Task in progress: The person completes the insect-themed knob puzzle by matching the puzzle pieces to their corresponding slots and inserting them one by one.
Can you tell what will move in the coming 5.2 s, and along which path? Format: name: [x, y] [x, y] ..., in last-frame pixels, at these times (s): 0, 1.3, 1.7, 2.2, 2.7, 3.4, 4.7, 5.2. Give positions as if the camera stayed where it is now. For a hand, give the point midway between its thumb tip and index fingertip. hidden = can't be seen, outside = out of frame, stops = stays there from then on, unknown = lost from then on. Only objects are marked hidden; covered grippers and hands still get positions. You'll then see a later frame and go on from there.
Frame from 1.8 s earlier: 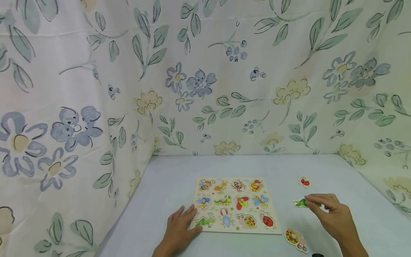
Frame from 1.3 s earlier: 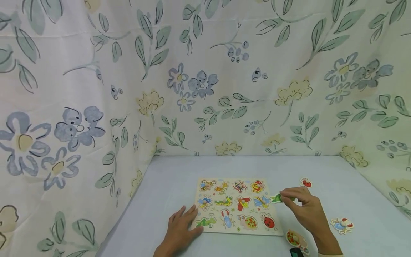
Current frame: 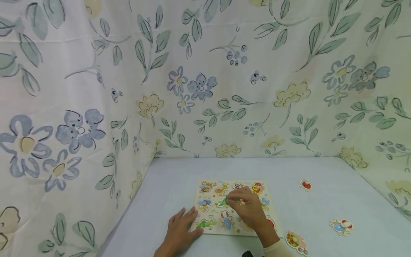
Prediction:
green grasshopper puzzle piece: [224, 203] [203, 221] [203, 222] [202, 222] [203, 223] stops
right hand: [227, 202] [203, 217] [201, 220] [200, 222] [201, 223] [205, 213] [298, 191] [321, 197]

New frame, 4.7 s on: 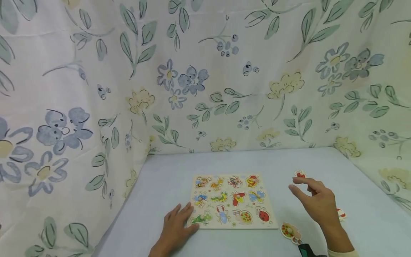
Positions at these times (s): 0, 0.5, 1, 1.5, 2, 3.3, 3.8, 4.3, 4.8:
blue and red beetle puzzle piece: [340, 215] [340, 215] [340, 215] [340, 215] [334, 215] [331, 210] [326, 202] [322, 199] [318, 195]
right hand: [292, 184] [315, 189] [337, 196] [340, 205] [340, 212] [340, 212] [334, 204] [330, 201] [323, 197]

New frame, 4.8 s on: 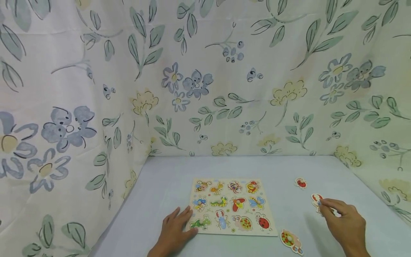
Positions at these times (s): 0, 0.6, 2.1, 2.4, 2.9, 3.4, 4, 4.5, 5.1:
blue and red beetle puzzle piece: [319, 203] [301, 197] [241, 200] [230, 204] [223, 210] [221, 216] stops
right hand: [324, 205] [305, 199] [242, 203] [230, 207] [222, 211] [220, 217] [220, 221] stops

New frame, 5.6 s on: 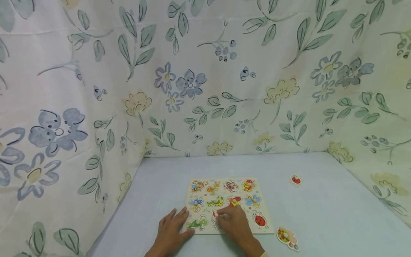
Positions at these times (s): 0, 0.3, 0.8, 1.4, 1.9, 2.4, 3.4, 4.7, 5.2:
snail puzzle piece: [287, 238] [287, 238] [287, 238] [287, 238] [287, 238] [287, 238] [287, 238] [285, 234] [286, 227]
right hand: [217, 217] [217, 213] [227, 209] [250, 203] [271, 203] [285, 210] [281, 227] [284, 232] [285, 226]

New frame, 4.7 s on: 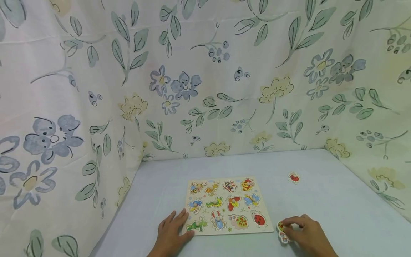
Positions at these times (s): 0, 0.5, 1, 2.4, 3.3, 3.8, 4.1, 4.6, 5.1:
snail puzzle piece: [284, 232] [284, 225] [285, 215] [254, 205] [239, 209] [239, 215] [239, 217] [238, 221] [237, 221]
right hand: [283, 230] [284, 224] [286, 216] [255, 205] [240, 211] [239, 215] [238, 216] [237, 220] [236, 223]

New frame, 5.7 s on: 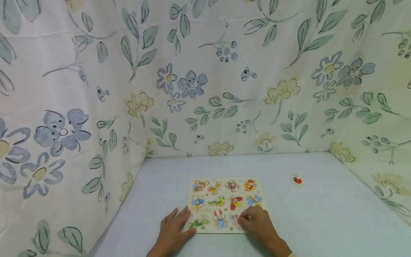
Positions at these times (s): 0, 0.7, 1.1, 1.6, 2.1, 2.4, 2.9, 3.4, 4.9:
right hand: [239, 222] [239, 222] [246, 208] [265, 189] [290, 169] [299, 163] [302, 170] [301, 176] [296, 174]

